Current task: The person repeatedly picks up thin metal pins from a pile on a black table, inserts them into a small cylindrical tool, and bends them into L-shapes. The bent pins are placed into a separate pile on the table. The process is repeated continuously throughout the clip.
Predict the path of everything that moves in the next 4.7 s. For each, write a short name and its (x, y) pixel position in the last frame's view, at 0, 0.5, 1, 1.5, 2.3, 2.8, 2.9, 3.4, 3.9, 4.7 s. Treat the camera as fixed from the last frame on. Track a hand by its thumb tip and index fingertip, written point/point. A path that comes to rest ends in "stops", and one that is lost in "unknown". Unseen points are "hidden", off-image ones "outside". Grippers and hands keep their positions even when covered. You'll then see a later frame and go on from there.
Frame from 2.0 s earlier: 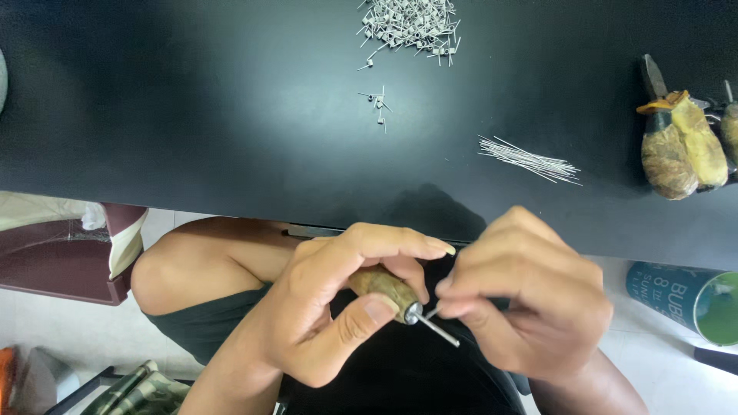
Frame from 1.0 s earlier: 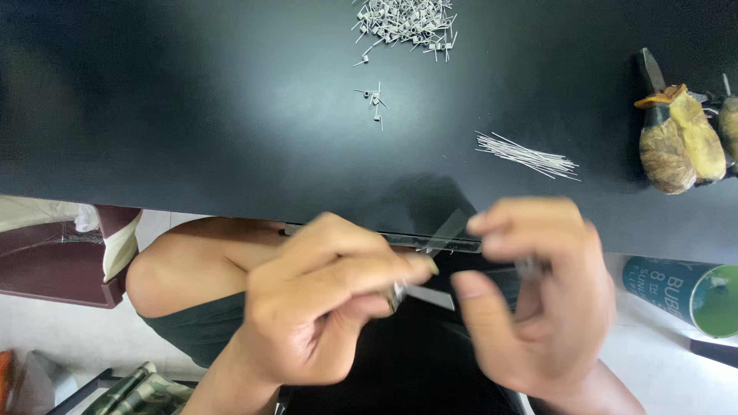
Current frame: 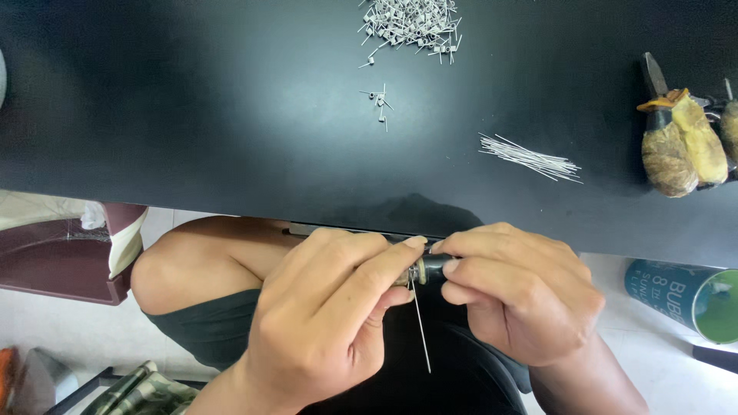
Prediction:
tan-handled tool with metal rod: (399, 277) (371, 282) (373, 277) (371, 269) (396, 245) (370, 189) (365, 188) (333, 185) (394, 285) (396, 286)
black cylindrical winding tool: (438, 269) (445, 267) (446, 263) (441, 259) (442, 243) (529, 179) (563, 165) hidden hidden (524, 274)
thin metal pin: (420, 320) hidden hidden hidden (415, 245) (385, 177) (373, 147) (373, 124) stops
thin metal pin: hidden hidden hidden hidden hidden hidden hidden hidden (426, 298) (439, 237)
left hand: (396, 279)/(410, 245) (403, 267)/(429, 251) (408, 269)/(430, 247) (399, 256)/(425, 242) (400, 237)/(385, 273) (376, 184)/(377, 181) (373, 161)/(363, 150) (325, 179)/(346, 153) (394, 289)/(444, 241) (384, 258)/(428, 261)
right hand: (451, 285)/(456, 267) (458, 285)/(432, 244) (475, 274)/(444, 268) (472, 269)/(431, 256) (450, 253)/(439, 255) (500, 178)/(515, 171) (509, 166)/(531, 124) (518, 144)/(517, 154) (461, 259)/(435, 289) (471, 258)/(486, 244)

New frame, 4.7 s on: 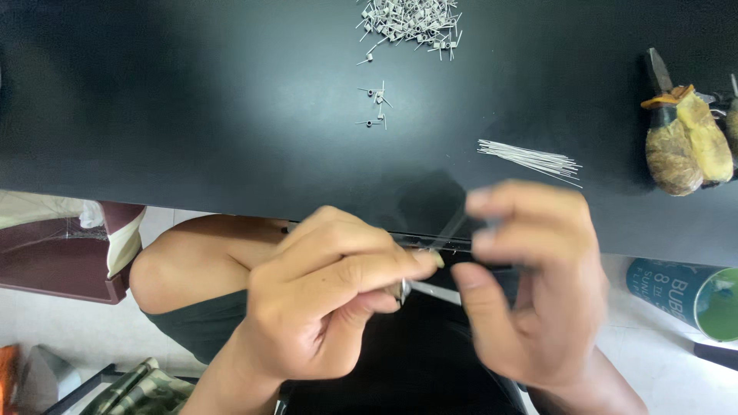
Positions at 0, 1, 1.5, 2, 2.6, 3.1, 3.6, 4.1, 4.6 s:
tan-handled tool with metal rod: (394, 289) (402, 277) hidden hidden (400, 267) (403, 253) (358, 190) (294, 180) (288, 188)
black cylindrical winding tool: (525, 277) (444, 276) (443, 270) (444, 265) (451, 265) (450, 250) (501, 177) hidden hidden
thin metal pin: (438, 240) (424, 331) (415, 314) (416, 294) (423, 258) (421, 251) (374, 176) hidden hidden
small cluster of coiled pins: (377, 104) (377, 104) (377, 104) (377, 104) (377, 104) (377, 104) (377, 104) (360, 118) (362, 145)
left hand: (382, 261)/(427, 264) (396, 275)/(399, 281) (395, 271)/(415, 259) (391, 256)/(417, 255) (385, 254)/(400, 275) (405, 254)/(395, 267) (370, 185)/(365, 181) (315, 165)/(301, 162) (281, 190)/(304, 157)
right hand: (470, 259)/(487, 245) (458, 255)/(461, 270) (463, 255)/(460, 259) (465, 255)/(464, 260) (464, 280)/(452, 246) (460, 268)/(444, 255) (478, 181)/(485, 171) (416, 120)/(356, 76) (432, 171)/(379, 137)

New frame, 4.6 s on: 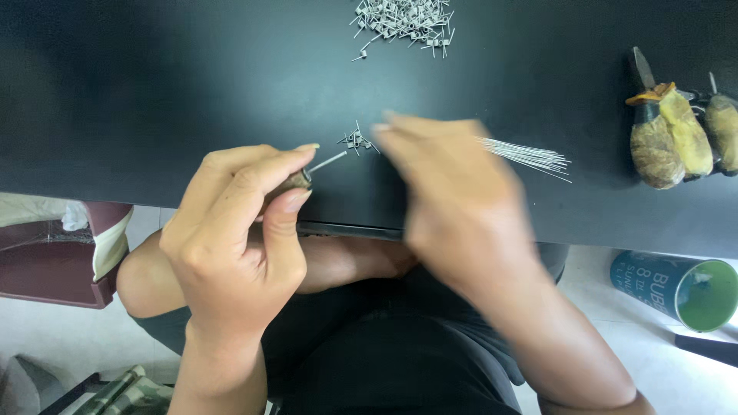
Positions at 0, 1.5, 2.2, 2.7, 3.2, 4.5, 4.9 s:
tan-handled tool with metal rod: (293, 182) (405, 251) (409, 291) (391, 262) (401, 266) (415, 278) (420, 256)
black cylindrical winding tool: hidden (536, 213) (519, 227) (505, 238) (470, 255) (458, 270) (453, 254)
thin metal pin: hidden (467, 200) (426, 311) (423, 205) (419, 213) (424, 233) (438, 300)
left hand: (287, 183)/(307, 151) (407, 255)/(436, 217) (418, 303)/(450, 245) (379, 250)/(412, 227) (397, 272)/(415, 233) (416, 278)/(418, 285) (412, 261)/(418, 257)
right hand: (432, 166)/(380, 132) (487, 191)/(480, 197) (434, 288)/(433, 302) (482, 246)/(475, 220) (461, 251)/(451, 248) (485, 289)/(448, 264) (476, 240)/(469, 240)

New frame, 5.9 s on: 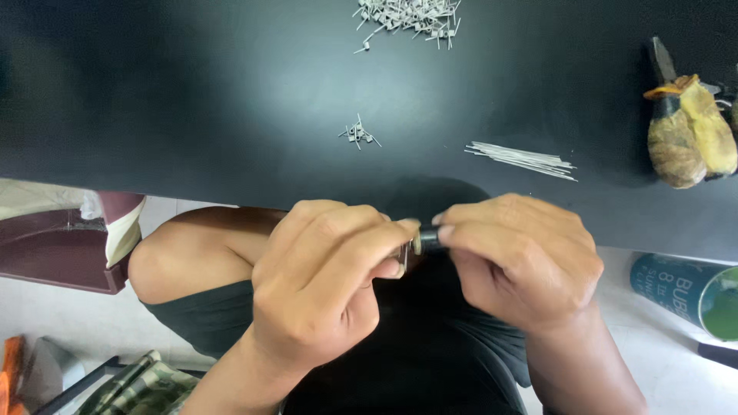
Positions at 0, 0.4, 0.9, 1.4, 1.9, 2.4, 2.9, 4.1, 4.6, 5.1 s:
tan-handled tool with metal rod: (394, 250) (355, 240) (384, 226) (309, 199) (341, 227) (383, 275) (386, 287) (375, 269) (389, 254) (377, 257)
black cylindrical winding tool: (432, 239) (431, 232) (430, 218) hidden hidden hidden hidden (433, 267) (426, 254) (434, 253)
thin metal pin: (406, 256) (405, 240) (404, 223) (345, 140) stops
thin metal pin: hidden hidden hidden hidden hidden (403, 294) (405, 299) (403, 235) (409, 307) (403, 270)
left hand: (383, 231)/(404, 233) (371, 217)/(409, 216) (364, 225)/(391, 243) (341, 172)/(321, 168) (348, 230)/(369, 195) (384, 282)/(427, 230) (383, 297)/(422, 262) (382, 267)/(404, 249) (386, 256)/(383, 255) (384, 241)/(411, 238)
right hand: (451, 213)/(448, 235) (409, 253)/(429, 199) (427, 223)/(413, 196) (493, 160)/(521, 126) (519, 141)/(520, 161) (439, 251)/(417, 282) (445, 264)/(434, 282) (440, 270)/(434, 284) (442, 238)/(436, 252) (454, 234)/(456, 252)

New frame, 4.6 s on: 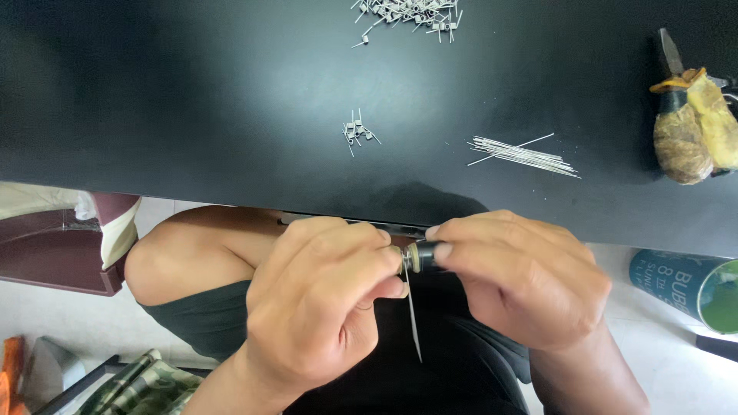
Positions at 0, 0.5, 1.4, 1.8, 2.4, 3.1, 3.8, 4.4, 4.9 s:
tan-handled tool with metal rod: (392, 257) (380, 260) (358, 266) (358, 270) (392, 246) (314, 180) (388, 274) (389, 303) (394, 300)
black cylindrical winding tool: (430, 256) (438, 255) (439, 256) (441, 257) (437, 242) (483, 246) (528, 250) (528, 257) (527, 263)
thin metal pin: (413, 311) (406, 273) (405, 275) (409, 261) (413, 242) (345, 135) hidden hidden hidden
thin metal pin: hidden hidden hidden hidden hidden hidden (455, 253) (408, 325) (438, 231)
left hand: (389, 258)/(387, 258) (387, 244)/(414, 240) (383, 243)/(420, 237) (394, 241)/(423, 239) (386, 257)/(372, 282) (331, 161)/(316, 162) (391, 276)/(425, 229) (384, 314)/(438, 261) (386, 274)/(419, 277)
right hand: (446, 239)/(440, 254) (459, 236)/(461, 254) (453, 291)/(425, 225) (474, 241)/(480, 294) (458, 233)/(445, 278) (504, 143)/(501, 157) (488, 212)/(474, 254) (448, 288)/(425, 307) (469, 272)/(497, 252)

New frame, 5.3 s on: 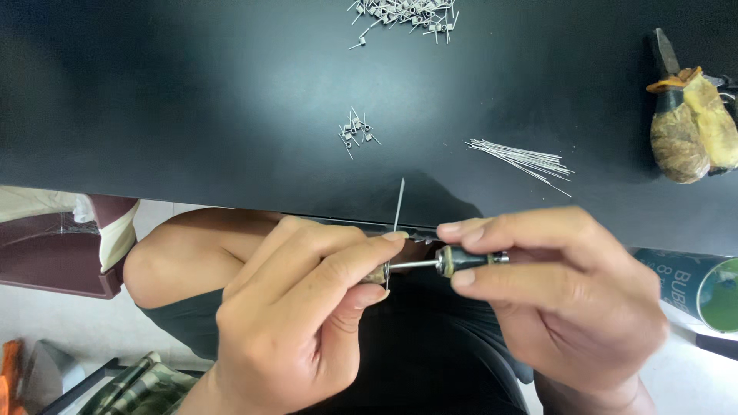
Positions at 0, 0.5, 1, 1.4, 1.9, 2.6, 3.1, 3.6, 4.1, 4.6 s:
tan-handled tool with metal rod: (376, 273) (400, 287) (363, 278) (374, 281) (360, 279) (349, 255) (363, 227) (310, 172) (365, 237) (392, 296)
black cylindrical winding tool: (467, 259) (439, 276) (442, 264) (447, 270) (443, 264) (435, 242) (452, 209) (502, 198) (550, 188) hidden
thin metal pin: (397, 219) (419, 327) hidden hidden hidden hidden (398, 213) (357, 94) stops
thin metal pin: hidden hidden hidden hidden hidden hidden hidden hidden (499, 164) (421, 306)
bundle of straight metal pins: (521, 160) (521, 160) (521, 160) (521, 160) (521, 160) (521, 160) (521, 160) (514, 152) (496, 145) (496, 145)
left hand: (368, 272)/(393, 243) (390, 286)/(401, 269) (402, 259)/(423, 245) (396, 259)/(431, 252) (401, 254)/(425, 246) (378, 236)/(410, 222) (377, 237)/(354, 195) (329, 154)/(310, 149) (360, 244)/(397, 206) (389, 305)/(444, 252)
right hand: (470, 257)/(463, 287) (427, 301)/(450, 276) (426, 307)/(441, 222) (475, 259)/(484, 298) (475, 245)/(478, 293) (410, 263)/(440, 215) (443, 213)/(417, 182) (504, 144)/(503, 153) (523, 163)/(513, 177) (443, 273)/(428, 300)

